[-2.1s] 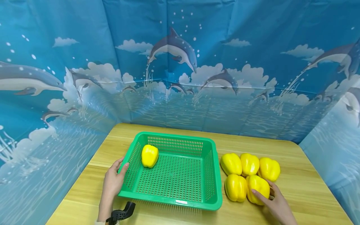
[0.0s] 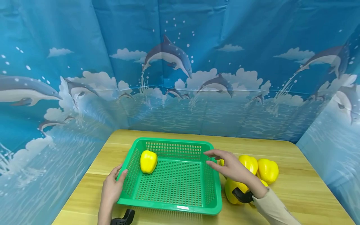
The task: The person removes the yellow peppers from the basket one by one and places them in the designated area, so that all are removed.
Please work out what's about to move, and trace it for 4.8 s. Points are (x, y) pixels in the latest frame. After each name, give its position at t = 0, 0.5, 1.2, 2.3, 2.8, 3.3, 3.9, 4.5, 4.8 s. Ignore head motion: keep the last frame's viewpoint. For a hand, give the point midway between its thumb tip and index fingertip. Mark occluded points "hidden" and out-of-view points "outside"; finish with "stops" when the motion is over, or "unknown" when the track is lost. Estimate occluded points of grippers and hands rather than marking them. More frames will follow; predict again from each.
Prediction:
right hand: (211, 158) (184, 156) (160, 155) (150, 158) (150, 157) (149, 159) (151, 155) stops

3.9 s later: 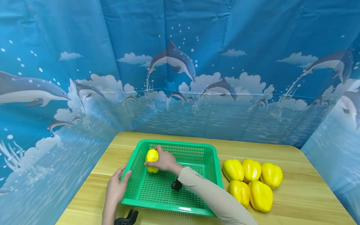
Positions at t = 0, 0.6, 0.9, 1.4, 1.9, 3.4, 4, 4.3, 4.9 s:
yellow bell pepper: (152, 161) (154, 159) (157, 159) (169, 154) (190, 153) (285, 176) (291, 186) (292, 191) (290, 197)
right hand: (155, 157) (155, 156) (158, 156) (170, 151) (192, 149) (293, 170) (300, 179) (300, 183) (298, 189)

